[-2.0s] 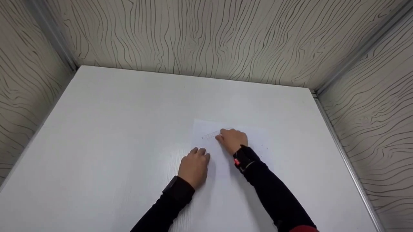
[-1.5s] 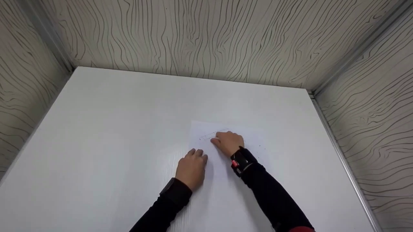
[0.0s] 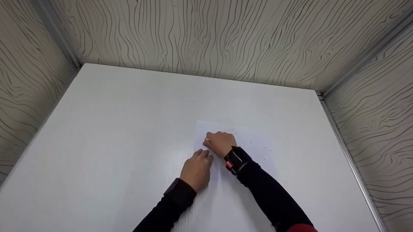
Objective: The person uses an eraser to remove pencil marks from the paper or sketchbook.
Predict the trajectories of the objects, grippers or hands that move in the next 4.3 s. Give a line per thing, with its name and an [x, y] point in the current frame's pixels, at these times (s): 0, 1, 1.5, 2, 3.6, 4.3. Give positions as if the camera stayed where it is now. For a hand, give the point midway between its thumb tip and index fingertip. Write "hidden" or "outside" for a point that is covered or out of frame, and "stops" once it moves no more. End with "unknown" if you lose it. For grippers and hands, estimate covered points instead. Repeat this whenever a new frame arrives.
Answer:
small white eraser: [207, 139] [210, 136] [209, 137] [211, 139] [212, 138] [224, 123]
right hand: [214, 146] [214, 143] [215, 144] [216, 146] [218, 145] [226, 134]

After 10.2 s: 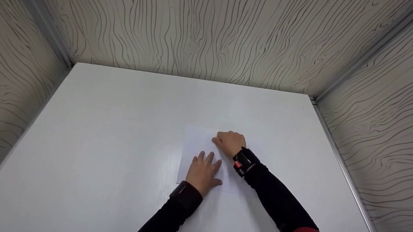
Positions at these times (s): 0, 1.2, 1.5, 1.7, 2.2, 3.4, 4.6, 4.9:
right hand: [224, 145] [233, 142] [231, 146] [235, 142] [236, 146] [241, 149] [239, 151] [256, 147]

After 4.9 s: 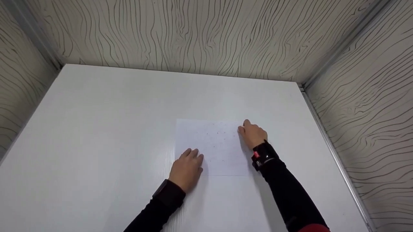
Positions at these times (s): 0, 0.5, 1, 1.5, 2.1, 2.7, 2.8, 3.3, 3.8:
white sheet of paper: [214, 147] [211, 144] [209, 142] [208, 142] [208, 143] [208, 143] [209, 143] [208, 145] [204, 135]
small white eraser: hidden [252, 125] [267, 134] [269, 133] stops
left hand: [206, 167] [202, 165] [199, 163] [196, 160] [173, 141] [174, 141] [176, 141] [177, 145] [178, 140]
right hand: [247, 134] [259, 132] [273, 138] [273, 137] [249, 143] [244, 145] [245, 145] [246, 143] [251, 141]

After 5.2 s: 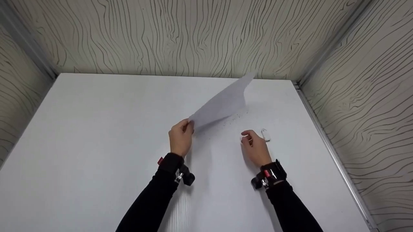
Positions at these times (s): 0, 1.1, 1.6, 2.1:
white sheet of paper: [223, 106] [214, 103] [215, 105] [189, 105]
left hand: [199, 126] [192, 128] [190, 130] [160, 124]

